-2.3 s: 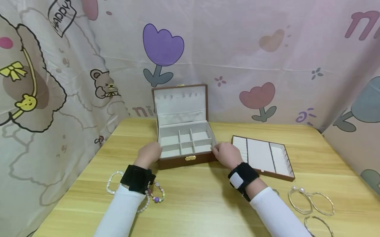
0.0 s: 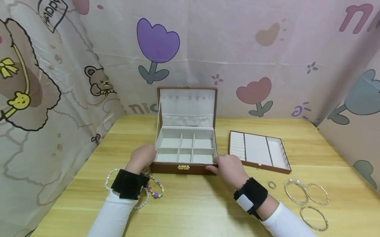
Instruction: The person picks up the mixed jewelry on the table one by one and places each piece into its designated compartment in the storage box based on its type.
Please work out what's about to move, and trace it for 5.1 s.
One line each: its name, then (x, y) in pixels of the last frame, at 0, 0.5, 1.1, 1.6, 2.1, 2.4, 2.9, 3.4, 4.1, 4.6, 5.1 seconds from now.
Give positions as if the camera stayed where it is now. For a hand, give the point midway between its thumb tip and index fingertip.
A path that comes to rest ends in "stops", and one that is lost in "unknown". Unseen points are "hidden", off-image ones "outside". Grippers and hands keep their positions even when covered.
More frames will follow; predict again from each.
brown divided jewelry tray: (259, 151) (259, 151) (259, 151) (258, 150) (253, 150) (249, 151) stops
small silver ring: (272, 185) (272, 185) (272, 185) (272, 185) (272, 185) (272, 185) (272, 185) (272, 185) (269, 183) (239, 159) (228, 159)
left hand: (150, 156) (151, 156) (205, 157) (228, 168) (224, 173) (221, 177) (218, 176) stops
right hand: (209, 172) (210, 171) (273, 150) (288, 164) (283, 161) (279, 162) (276, 163) (279, 171) (268, 182) (237, 159) (226, 159)

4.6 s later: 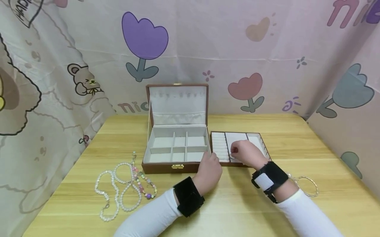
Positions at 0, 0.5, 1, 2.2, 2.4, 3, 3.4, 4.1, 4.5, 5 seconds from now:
small silver ring: (232, 156) (220, 156) hidden (221, 158) stops
silver bangle with pearl beads: (287, 185) (287, 185) (287, 185) (287, 185) (287, 185) (286, 185) (273, 181) (248, 175) (234, 170) (216, 158)
left hand: (211, 172) (212, 172) (212, 173) (211, 174) (215, 174) (232, 180) (231, 180) (235, 175) (221, 168) (204, 156)
right hand: (230, 157) (219, 157) (219, 162) (278, 163) (301, 175) (290, 183) (280, 180) (250, 172) (238, 166) (218, 154)

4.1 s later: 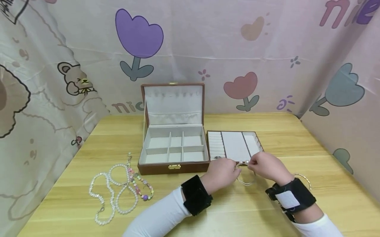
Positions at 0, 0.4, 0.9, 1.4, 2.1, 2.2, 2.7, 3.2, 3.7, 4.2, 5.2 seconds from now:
silver bangle with pearl beads: (245, 174) (232, 169) (214, 157) (198, 151) (193, 151) (192, 152) (192, 154) (192, 156) stops
left hand: (232, 174) (219, 168) (201, 155) (188, 149) (140, 148) (137, 150) (135, 153) (136, 153) (136, 153) (136, 153) (145, 149)
right hand: (247, 170) (235, 165) (215, 154) (202, 151) (195, 147) (194, 148) (194, 152) (194, 155) (195, 156) (195, 152) (287, 178)

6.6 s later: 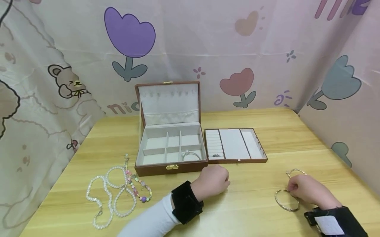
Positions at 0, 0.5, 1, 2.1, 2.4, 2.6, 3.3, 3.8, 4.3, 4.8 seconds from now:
twisted silver open bangle: (287, 200) (259, 196) (242, 189) (209, 168) (204, 162) (200, 158) (193, 144) (191, 132) (191, 134) (191, 140)
left hand: (222, 186) (226, 188) (226, 189) (195, 167) (190, 162) (186, 157) (180, 142) (175, 134) (176, 136) (147, 141)
right hand: (289, 194) (262, 191) (244, 183) (212, 163) (207, 158) (203, 154) (195, 140) (195, 136) (194, 140) (193, 139)

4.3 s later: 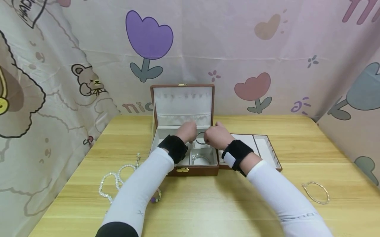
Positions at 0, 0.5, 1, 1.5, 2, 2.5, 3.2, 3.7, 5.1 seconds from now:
thin pale gold bangle: (316, 193) (316, 193) (316, 193) (316, 193) (316, 193) (316, 193) (314, 191) (301, 186) (236, 178)
left hand: (187, 138) (159, 142) (146, 155) (146, 156) (146, 156) (145, 156) (146, 156) (146, 156) (147, 153)
right hand: (206, 144) (205, 142) (206, 144) (205, 142) (288, 150) (321, 184) (320, 187) (309, 182) (240, 173)

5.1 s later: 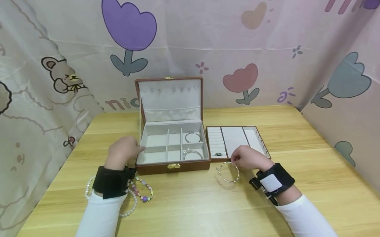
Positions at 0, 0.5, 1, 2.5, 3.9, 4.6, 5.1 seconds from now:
thin pale gold bangle: (229, 172) (220, 170) (202, 164) (150, 156) (154, 159) (151, 161) (151, 161)
left hand: (135, 152) (166, 158) (183, 162) (137, 149) (141, 159) (131, 191) (129, 201)
right hand: (232, 166) (222, 163) (206, 157) (155, 153) (159, 164) (147, 185) (146, 202)

